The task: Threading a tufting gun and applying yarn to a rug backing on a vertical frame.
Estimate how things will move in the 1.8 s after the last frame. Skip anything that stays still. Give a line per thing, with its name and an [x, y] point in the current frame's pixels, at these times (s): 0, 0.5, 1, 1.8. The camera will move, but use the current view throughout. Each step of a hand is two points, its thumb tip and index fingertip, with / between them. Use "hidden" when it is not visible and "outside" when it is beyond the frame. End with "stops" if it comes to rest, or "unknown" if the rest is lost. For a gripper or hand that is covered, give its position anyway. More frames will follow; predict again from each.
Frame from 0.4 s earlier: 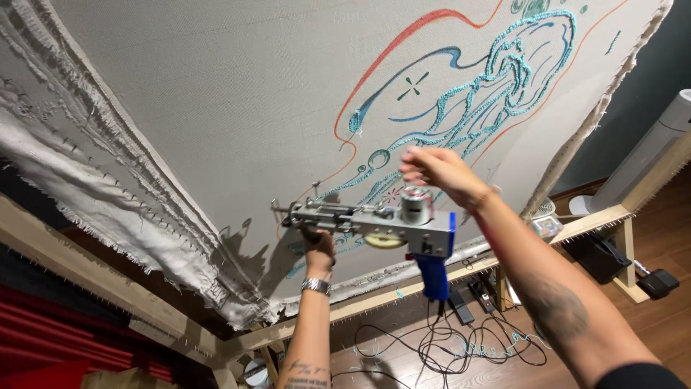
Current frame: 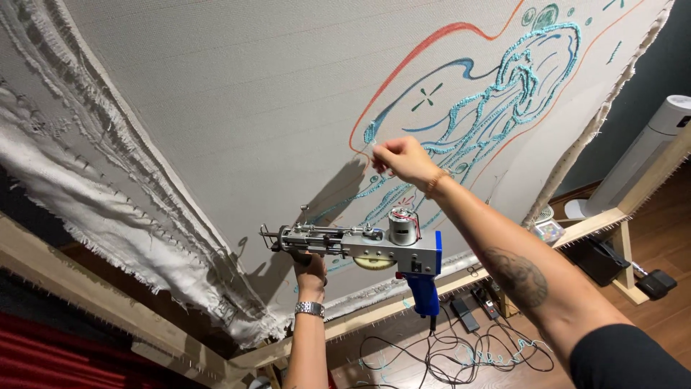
silver tufting gun with blue handle: [376, 247] [395, 246] [387, 249] [396, 263]
left hand: [316, 249]/[315, 258] [330, 241]/[326, 244] [326, 243]/[322, 249] [331, 255]/[326, 259]
right hand: [376, 148]/[374, 163] [380, 155]/[380, 168] [368, 166]/[374, 131] [424, 197]/[426, 181]

